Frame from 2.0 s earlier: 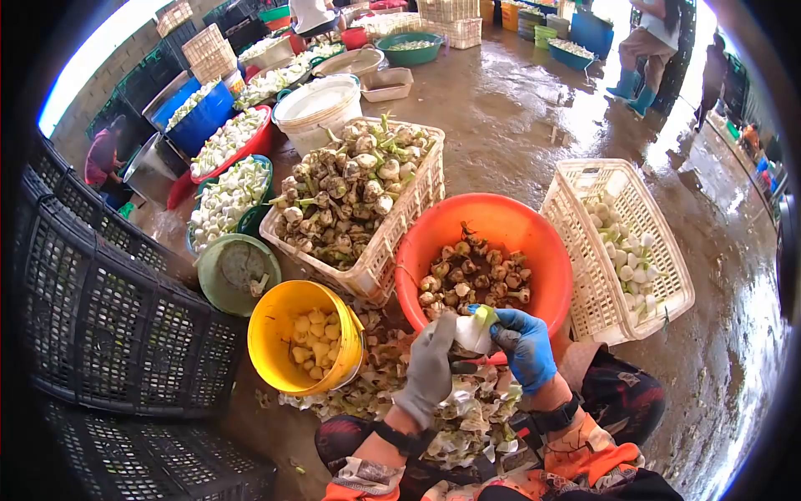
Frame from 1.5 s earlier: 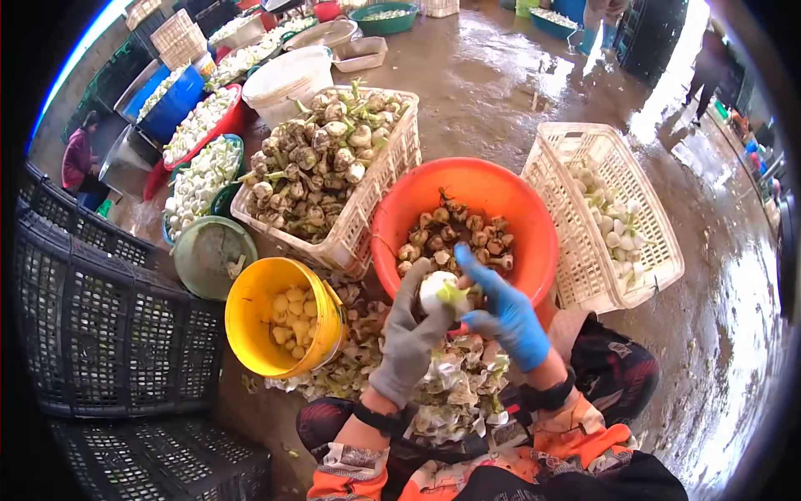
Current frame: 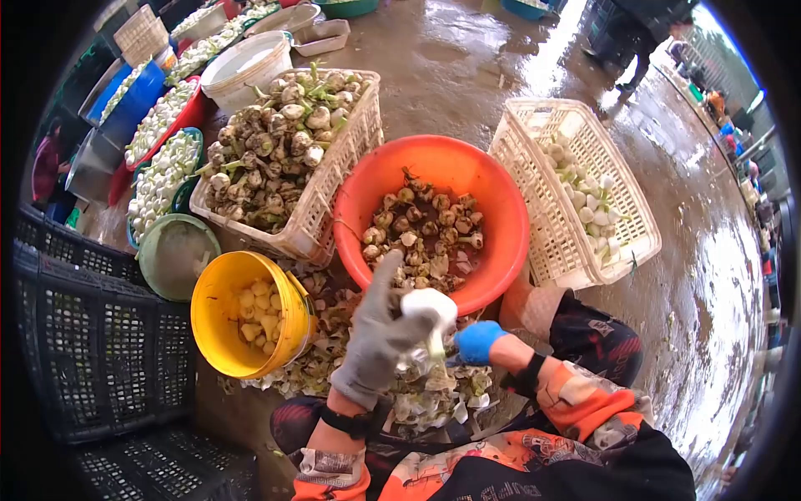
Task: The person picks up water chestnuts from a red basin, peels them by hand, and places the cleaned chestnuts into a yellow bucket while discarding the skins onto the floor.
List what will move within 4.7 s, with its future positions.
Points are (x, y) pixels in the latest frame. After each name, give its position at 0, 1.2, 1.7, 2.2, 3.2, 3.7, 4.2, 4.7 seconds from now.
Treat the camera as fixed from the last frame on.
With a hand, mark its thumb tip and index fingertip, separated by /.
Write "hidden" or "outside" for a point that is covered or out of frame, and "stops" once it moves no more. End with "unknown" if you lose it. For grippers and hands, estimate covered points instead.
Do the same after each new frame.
garlic bulb: hidden hidden hidden (433, 253) (405, 305) (393, 305) (333, 293) (451, 293)
left hand: (436, 311)/(399, 257) (355, 273)/(361, 268) (366, 275)/(375, 269) (421, 275)/(419, 260) (396, 301)/(427, 287) (414, 303)/(411, 287) (295, 274)/(328, 252) (423, 302)/(421, 278)
right hand: (450, 334)/(445, 322) (473, 259)/(466, 254) (423, 272)/(418, 270) (439, 249)/(428, 240) (429, 289)/(428, 240) (410, 331)/(408, 292) (547, 317)/(530, 284) (442, 311)/(447, 269)

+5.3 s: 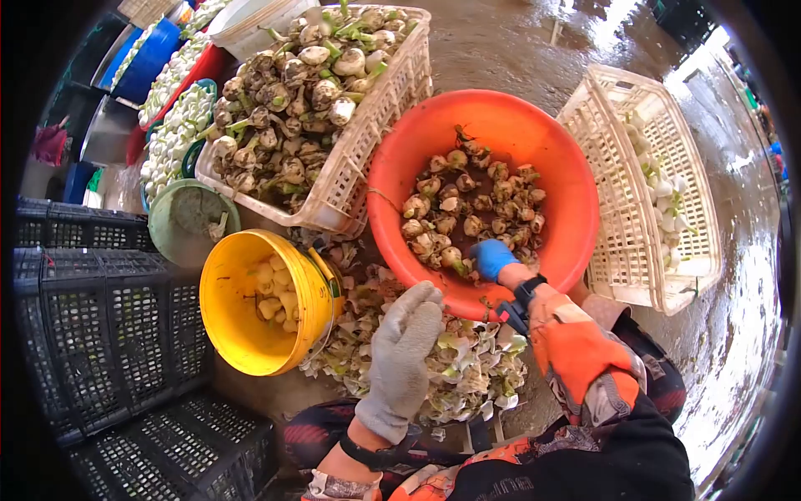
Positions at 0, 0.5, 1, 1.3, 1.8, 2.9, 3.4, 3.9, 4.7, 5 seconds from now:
garlic bulb: hidden (471, 335) (460, 386) (473, 347) (411, 390) (416, 313) (422, 312) (383, 325) (444, 357) (453, 357)
left hand: (427, 308)/(427, 287) (490, 355)/(466, 309) (469, 420)/(487, 354) (442, 344)/(467, 335) (357, 353)/(426, 329) (367, 304)/(418, 296) (387, 303)/(423, 307) (348, 310)/(371, 288) (448, 327)/(452, 321) (447, 318)/(450, 305)
right hand: (475, 263)/(471, 256) (484, 316)/(489, 277) (499, 361)/(516, 307) (514, 341)/(518, 305) (599, 354)/(574, 318) (454, 399)/(445, 367) (439, 332)/(449, 323) (481, 273)/(476, 264) (442, 242)/(450, 224) (422, 253)/(438, 217)

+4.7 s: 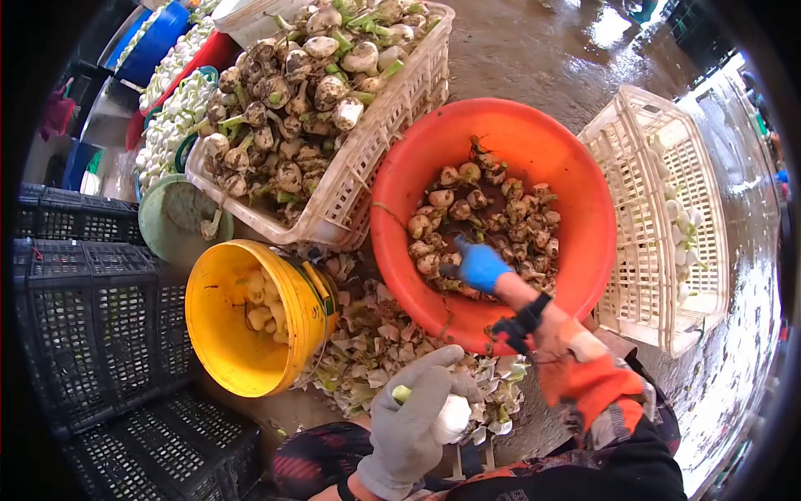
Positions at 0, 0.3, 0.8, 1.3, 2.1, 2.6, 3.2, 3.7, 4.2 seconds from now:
garlic bulb: (449, 417) (458, 414) hidden hidden (433, 464) outside (467, 463) (455, 467) hidden
garlic bulb: hidden hidden hidden (479, 419) (467, 411) (461, 458) (462, 411) (449, 425) (465, 394)
left hand: (456, 386)/(461, 377) (455, 374)/(459, 355) (493, 404)/(479, 345) (507, 438)/(495, 423) (418, 393)/(490, 403) (474, 494)/(497, 410) (486, 440)/(471, 361) (473, 447)/(498, 424) (499, 414)/(464, 358)
right hand: (449, 265)/(458, 245) (426, 273)/(445, 234) (489, 385)/(455, 354) (511, 368)/(506, 323) (521, 389)/(504, 349) (575, 332)/(559, 310) (516, 408)/(515, 403) (529, 442)/(513, 437) (507, 395)/(513, 358)

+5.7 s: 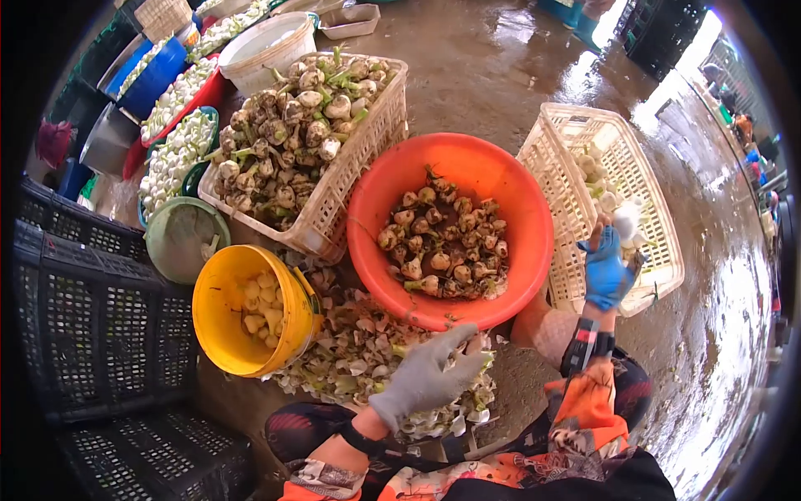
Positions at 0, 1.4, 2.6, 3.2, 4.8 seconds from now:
garlic bulb: hidden (432, 325) (375, 326) (397, 322) hidden
left hand: (479, 359)/(470, 328) (447, 349)/(417, 291) (360, 318)/(383, 295) (381, 312)/(390, 291) (434, 327)/(406, 282)
right hand: (647, 250)/(613, 217) (433, 315)/(437, 275) (486, 312)/(457, 291) (431, 354)/(436, 315) (428, 285)/(425, 265)

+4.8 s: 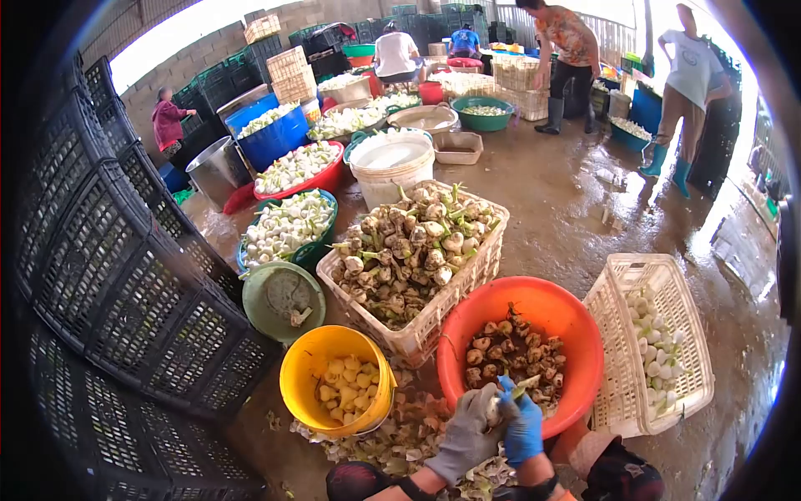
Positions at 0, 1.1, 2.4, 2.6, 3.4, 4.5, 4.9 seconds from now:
garlic bulb: (497, 405) (476, 419) (646, 329) hidden hidden hidden hidden
garlic bulb: hidden hidden hidden hidden (486, 385) (485, 420) (471, 407)
left hand: (505, 420)/(494, 385) (482, 408)/(493, 389) (493, 410)/(499, 405) (501, 411)/(504, 403) (474, 383)/(491, 381) (469, 397)/(499, 387) (477, 401)/(491, 398)
right hand: (507, 391)/(506, 377) (516, 403)/(506, 390) (636, 335)/(645, 319) (528, 329)/(533, 320) (488, 399)/(489, 365) (505, 407)/(502, 398) (490, 415)/(491, 398)

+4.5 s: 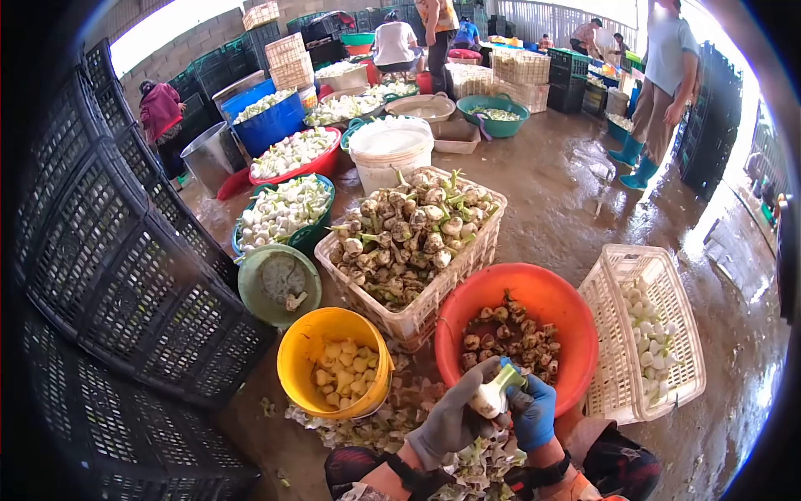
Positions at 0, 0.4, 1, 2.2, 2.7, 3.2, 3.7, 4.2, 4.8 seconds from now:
garlic bulb: (489, 398) (475, 386) (488, 397) (614, 341) hidden hidden hidden hidden hidden
garlic bulb: hidden hidden hidden hidden hidden (486, 381) (493, 400) (496, 394) (485, 377)
left hand: (475, 373)/(503, 366) (481, 380)/(494, 377) (484, 379)/(496, 376) (506, 397)/(503, 389) (497, 394)/(496, 386) (497, 380)/(496, 365) (504, 408)/(495, 361) (498, 406)/(493, 364) (493, 383)/(483, 355)
right hand: (508, 386)/(506, 377) (493, 394)/(493, 377) (512, 401)/(501, 386) (616, 349)/(602, 339) (481, 344)/(485, 334) (507, 385)/(513, 342) (500, 389)/(498, 374) (502, 390)/(501, 379) (518, 379)/(508, 369)

